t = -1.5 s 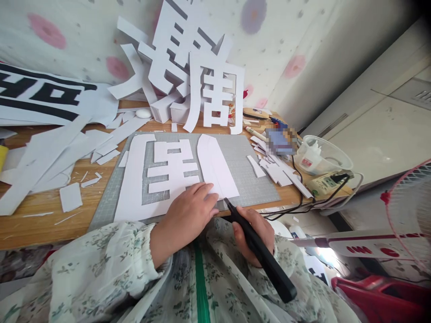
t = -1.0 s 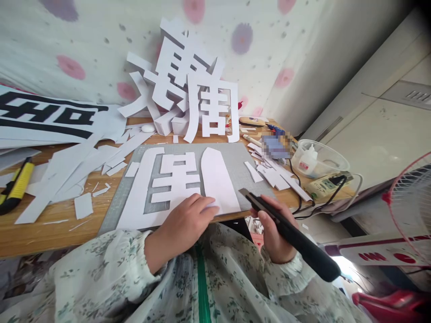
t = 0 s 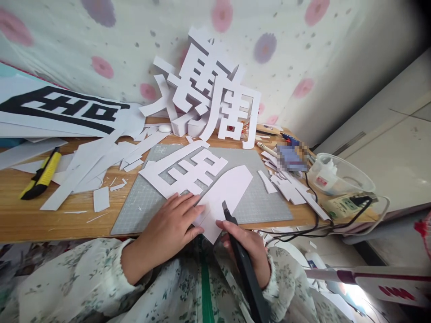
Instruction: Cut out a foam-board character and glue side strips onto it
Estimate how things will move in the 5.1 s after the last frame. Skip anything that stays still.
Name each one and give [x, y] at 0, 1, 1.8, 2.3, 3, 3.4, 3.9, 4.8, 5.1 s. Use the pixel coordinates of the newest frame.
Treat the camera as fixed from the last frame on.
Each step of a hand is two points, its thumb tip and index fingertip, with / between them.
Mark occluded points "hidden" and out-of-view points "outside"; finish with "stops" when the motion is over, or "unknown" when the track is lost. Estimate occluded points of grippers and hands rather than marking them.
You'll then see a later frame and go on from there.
white foam-board 周 character: [192, 175] [196, 190] [216, 175] [214, 173] [206, 172] [206, 171] [207, 172] [212, 172] [212, 171]
black utility knife: [244, 265] [266, 216] [259, 237] [275, 196] [234, 190] [234, 190] [235, 196] [246, 199] [251, 200]
wide white foam-board offcut strip: [228, 199] [229, 244] [210, 216] [211, 217] [199, 211] [199, 211] [201, 211] stops
left hand: [200, 225]/[206, 210] [191, 248]/[198, 251] [181, 198]/[183, 187] [189, 233]/[193, 207] [184, 216]/[192, 207] [184, 216]/[191, 207] [185, 217]/[192, 207] [181, 218]/[192, 208] [180, 218]/[192, 208]
right hand: [226, 241]/[223, 222] [253, 201]/[252, 186] [240, 228]/[245, 203] [252, 193]/[239, 185] [210, 190]/[209, 189] [210, 191]/[209, 190] [206, 199]/[207, 194] [216, 202]/[215, 200] [221, 203]/[221, 201]

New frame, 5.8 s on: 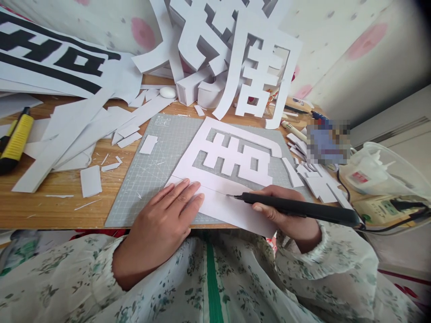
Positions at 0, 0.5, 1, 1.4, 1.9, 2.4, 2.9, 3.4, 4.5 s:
black utility knife: [296, 208] [310, 212] [320, 218] [325, 222] [332, 227] [328, 218] [329, 220] [334, 226] [340, 226]
wide white foam-board offcut strip: [217, 206] [216, 205] [216, 204] [215, 202] [215, 202] [205, 192] [203, 191] stops
left hand: [183, 214]/[202, 198] [183, 213]/[202, 197] [184, 214]/[203, 197] [183, 213]/[202, 197] [183, 214]/[202, 197] [233, 225]/[241, 201] [230, 212]/[243, 198] [229, 211]/[243, 198] [242, 224]/[245, 208]
right hand: [251, 203]/[250, 202] [262, 209]/[260, 204] [271, 213]/[266, 208] [275, 215]/[270, 210] [280, 218]/[274, 215] [280, 209]/[273, 200] [282, 210]/[277, 203] [285, 210]/[282, 205] [300, 205]/[296, 198]

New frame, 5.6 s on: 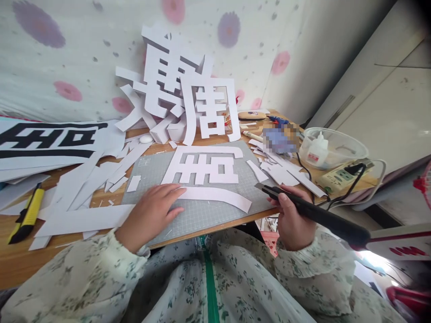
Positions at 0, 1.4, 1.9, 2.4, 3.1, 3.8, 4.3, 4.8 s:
white foam-board 周 character: [204, 169] [149, 180] [170, 188] [194, 175] [175, 171] [174, 162] [238, 125] [239, 123]
black utility knife: [313, 214] hidden hidden hidden [245, 193] [257, 175] stops
left hand: [185, 206]/[186, 192] [79, 225]/[121, 228] unknown
right hand: [281, 192]/[283, 188] [222, 181]/[228, 159] [245, 188]/[242, 195] [252, 186]/[245, 193] [254, 199]/[247, 188] [220, 169]/[217, 165] [274, 145]/[275, 145] [281, 143]/[279, 144]

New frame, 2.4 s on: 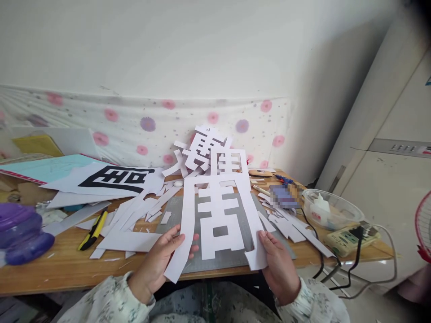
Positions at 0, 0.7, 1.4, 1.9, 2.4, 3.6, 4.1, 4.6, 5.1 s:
white foam-board 周 character: [218, 214] [204, 209] [203, 203] [249, 182] [250, 180] [215, 197] [221, 203] [225, 206] [221, 207]
black utility knife: hidden [256, 238] [262, 226] stops
white foam-board 周 character: [229, 162] [229, 162] [229, 162] [229, 162] hidden [216, 204] [220, 209] [225, 210] [221, 210]
left hand: [187, 234]/[189, 228] [175, 229]/[176, 221] [176, 221]/[171, 215] [204, 182]/[202, 180] unknown
right hand: [259, 229]/[254, 236] [264, 249]/[258, 237] [235, 213]/[233, 210] [277, 200]/[279, 200] [281, 199]/[281, 199] [252, 219]/[256, 203] [243, 222]/[250, 210] [245, 222]/[253, 226] [244, 220]/[250, 216]

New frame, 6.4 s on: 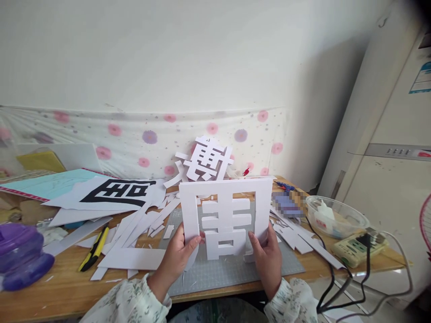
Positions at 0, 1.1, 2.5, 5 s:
white foam-board 周 character: [226, 217] [229, 222] [209, 237] [221, 276]
white foam-board 周 character: [226, 220] [229, 225] [209, 239] [221, 279]
left hand: [199, 234]/[197, 227] [201, 235]/[198, 233] [182, 250]/[177, 259] [179, 235]/[181, 244]
right hand: [252, 231]/[262, 218] [252, 232]/[257, 228] [248, 253]/[249, 252] [267, 225]/[267, 209]

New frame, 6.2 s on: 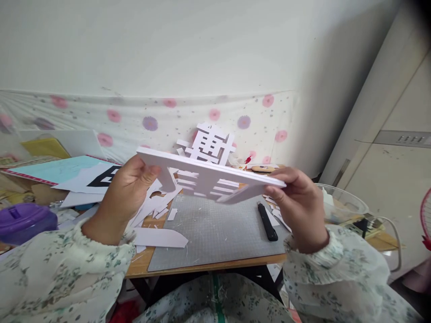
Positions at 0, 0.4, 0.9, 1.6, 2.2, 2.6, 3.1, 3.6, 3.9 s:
white foam-board 周 character: [207, 179] [201, 184] [189, 196] [185, 205] [172, 202] [167, 204] stops
black utility knife: [267, 223] [267, 223] [267, 223] [267, 223] [264, 215] [237, 231] [225, 244] stops
white foam-board 周 character: [207, 177] [201, 186] [189, 198] [185, 206] [172, 204] [168, 205] stops
left hand: [158, 163]/[155, 158] [197, 210]/[217, 221] [210, 220]/[209, 228] [220, 235]/[222, 251] [212, 220]/[214, 239] [204, 216]/[205, 234] [205, 222]/[205, 249] [203, 224]/[207, 252] [203, 224]/[206, 249]
right hand: [264, 186]/[269, 184] [243, 219]/[236, 223] [240, 221]/[235, 222] [224, 226]/[220, 238] [262, 220]/[263, 212] [238, 242]/[233, 232] [221, 258]/[225, 258] stops

